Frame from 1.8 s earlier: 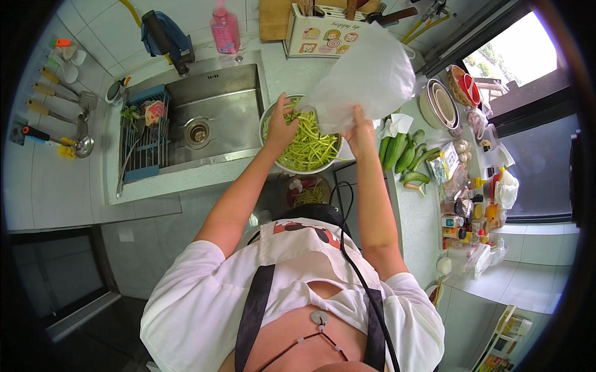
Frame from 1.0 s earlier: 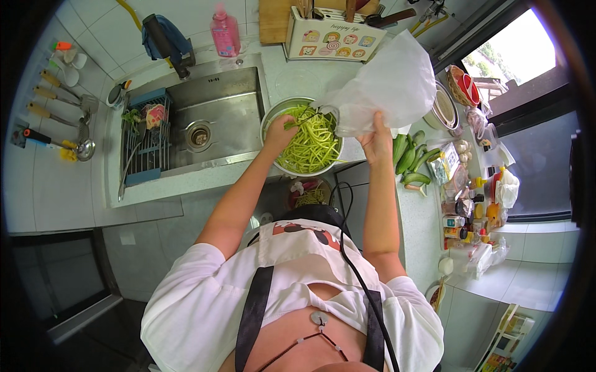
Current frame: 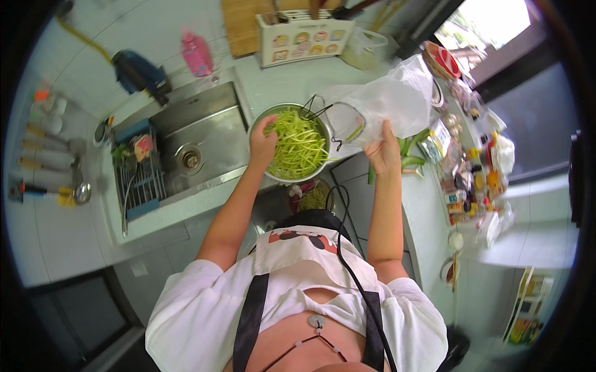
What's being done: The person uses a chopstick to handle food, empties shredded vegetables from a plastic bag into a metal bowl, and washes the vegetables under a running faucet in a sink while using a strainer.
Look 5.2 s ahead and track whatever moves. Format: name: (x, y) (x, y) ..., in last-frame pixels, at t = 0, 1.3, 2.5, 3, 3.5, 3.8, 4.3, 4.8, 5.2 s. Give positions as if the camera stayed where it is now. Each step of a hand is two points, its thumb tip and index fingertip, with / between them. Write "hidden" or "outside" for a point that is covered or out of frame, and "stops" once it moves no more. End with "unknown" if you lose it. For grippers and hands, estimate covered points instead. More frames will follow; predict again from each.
white mesh drawstring bag: (384, 104) (346, 62) (397, 223) (407, 263) (405, 271) (399, 255) (388, 236) (400, 242) (410, 225)
left hand: (273, 133)/(275, 118) (259, 145)/(262, 139) (370, 201)/(374, 197) (383, 276)/(394, 272) (386, 243)/(387, 243) (374, 228)/(377, 227) (355, 200)/(355, 209) (351, 161)/(337, 176) (358, 144)/(357, 138)
right hand: (386, 122)/(376, 114) (330, 106)/(332, 107) (411, 234)/(400, 224) (409, 266)/(400, 257) (396, 289)/(398, 281) (421, 276)/(429, 267) (428, 252)/(426, 254) (443, 254)/(439, 262) (453, 261)/(448, 256)

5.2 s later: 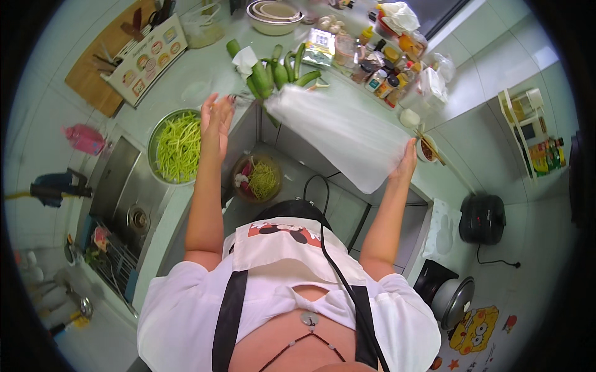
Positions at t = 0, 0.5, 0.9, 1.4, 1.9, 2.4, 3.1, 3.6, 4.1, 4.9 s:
white mesh drawstring bag: (343, 135) (359, 153) (375, 138) (399, 132) (424, 108) (406, 104) (408, 91) (422, 92) (449, 95) (451, 89)
left hand: (218, 104)/(221, 100) (336, 122)/(321, 116) (358, 113)/(361, 106) (401, 115)/(403, 115) (415, 108)/(399, 92) (403, 90)/(398, 75) (388, 90)/(393, 86) (396, 83)/(400, 81) (397, 84)/(400, 81) (381, 95)/(383, 93)
right hand: (413, 139)/(406, 137) (410, 161)/(395, 154) (389, 158)/(414, 132) (408, 131)/(415, 122) (429, 116)/(434, 113) (418, 113)/(414, 105) (415, 102)/(420, 101) (436, 107)/(438, 97) (450, 109)/(452, 105) (439, 90)/(443, 90)

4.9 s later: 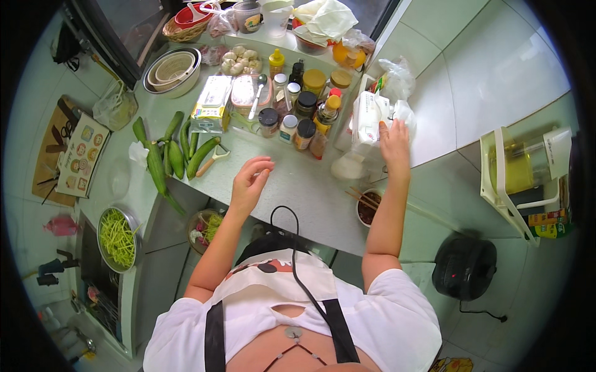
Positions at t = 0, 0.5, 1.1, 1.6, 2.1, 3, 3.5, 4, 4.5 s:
left hand: (265, 172)/(271, 166) (244, 195)/(247, 187) (163, 253)/(164, 247) (139, 293)/(138, 288) (142, 282)/(142, 278) (145, 281)/(145, 277) (131, 277)/(129, 273) (120, 248)/(107, 238) (116, 247)/(108, 235)
right hand: (381, 124)/(393, 118) (396, 121)/(396, 123) (194, 251)/(192, 248) (159, 198)/(156, 189) (162, 163)/(157, 156) (155, 226)/(153, 222) (146, 219)/(145, 211) (128, 224)/(121, 218) (131, 217)/(128, 211)

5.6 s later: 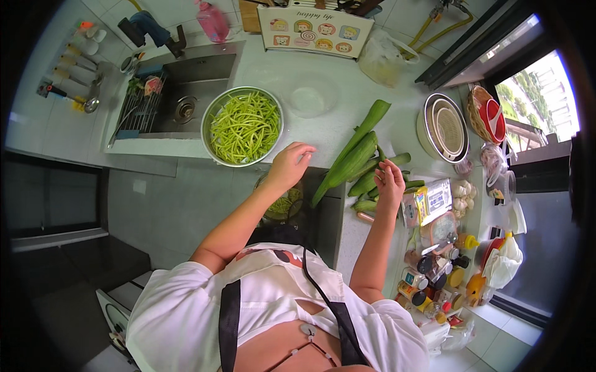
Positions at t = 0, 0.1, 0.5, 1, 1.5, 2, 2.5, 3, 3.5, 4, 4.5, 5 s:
stainless steel basin: (442, 128) (442, 128) (442, 128) (443, 129) (445, 131) (375, 141) (204, 122) (180, 104) (196, 98) (198, 100) (193, 98) (193, 98)
nested beige plastic strainers: (447, 127) (447, 127) (447, 127) (447, 128) (447, 131) (376, 140) (202, 120) (179, 102) (196, 96) (199, 100) (186, 91) (146, 112)
left hand: (309, 156)/(313, 150) (305, 154)/(308, 148) (342, 141)/(346, 137) (367, 139)/(370, 137) (355, 135)/(360, 133) (301, 134)/(303, 120) (173, 159)/(178, 146) (159, 130)/(162, 123) (179, 115)/(180, 110) (181, 113)/(177, 111) (170, 108)/(163, 107) (126, 128)/(123, 128)
right hand: (390, 166)/(387, 160) (392, 164)/(389, 158) (406, 161)/(404, 156) (433, 147)/(432, 150) (431, 160)/(433, 157) (375, 200)/(383, 185) (243, 156)/(247, 137) (204, 118)/(214, 102) (197, 110)/(207, 106) (202, 111)/(208, 110) (188, 105)/(188, 102) (144, 119)/(145, 116)

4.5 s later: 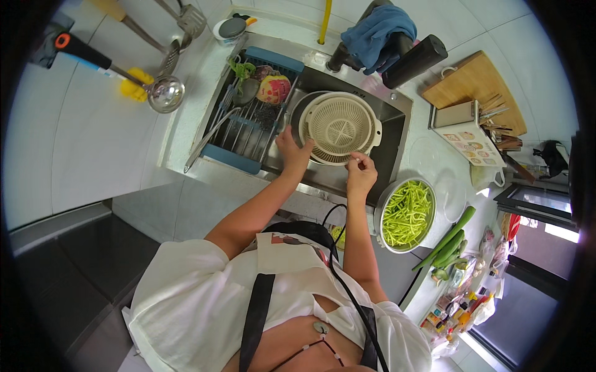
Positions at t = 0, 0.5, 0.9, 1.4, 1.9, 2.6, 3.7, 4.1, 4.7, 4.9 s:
perforated metal steamer tray: (405, 215) (405, 215) (405, 215) (403, 212) (387, 190) (352, 149) (361, 151) (363, 149) (366, 151) (387, 165)
shredded green vegetable stems: (406, 215) (406, 215) (406, 215) (399, 210) (384, 188) (333, 129) (322, 124) stops
nested beige plastic strainers: (339, 127) (243, 112) (251, 111) stops
left hand: (310, 140)/(289, 127) (222, 141)/(207, 133) (295, 151)/(292, 131) (382, 198)/(382, 187) (346, 188)/(345, 175) (312, 151)/(311, 154) (319, 166)/(315, 157) (321, 168)/(316, 157) (327, 171)/(316, 143) (342, 170)/(330, 142)
right hand: (352, 160)/(352, 155) (281, 154)/(277, 144) (388, 200)/(389, 193) (405, 241)/(412, 239) (415, 211)/(422, 200) (387, 117)/(389, 121) (401, 122)/(406, 119) (403, 126)/(408, 121) (408, 158)/(415, 147) (414, 189)/(423, 175)

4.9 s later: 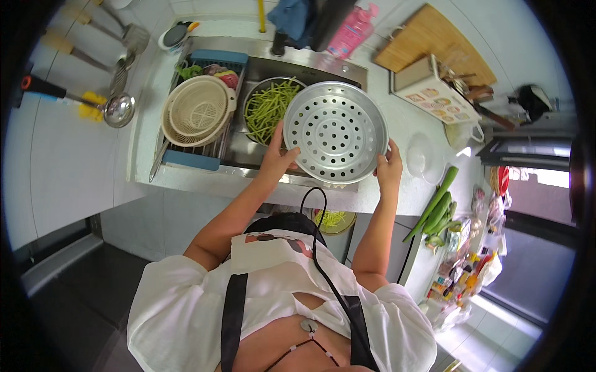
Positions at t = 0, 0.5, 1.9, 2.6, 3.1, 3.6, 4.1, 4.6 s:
perforated metal steamer tray: (335, 132) (379, 188) (379, 175) stops
shredded green vegetable stems: (269, 111) (269, 111) (269, 111) (269, 111) (277, 111) (291, 111) (284, 121) (285, 120)
stainless steel basin: (272, 110) (272, 110) (272, 110) (280, 114) (280, 114) (290, 116) (282, 118) (289, 117)
left hand: (297, 149)/(282, 124) (283, 149)/(284, 143) (256, 103)/(257, 100) (246, 111)/(237, 104) (246, 131)/(241, 126) (245, 120)/(243, 120) (239, 122)/(248, 120) (244, 116)/(261, 116)
right hand: (381, 155)/(388, 140) (396, 215)/(404, 209) (316, 53)/(314, 51) (323, 50)/(318, 38) (303, 129)/(306, 133) (314, 140)/(314, 141) (314, 136)/(316, 134) (322, 133)/(322, 130)

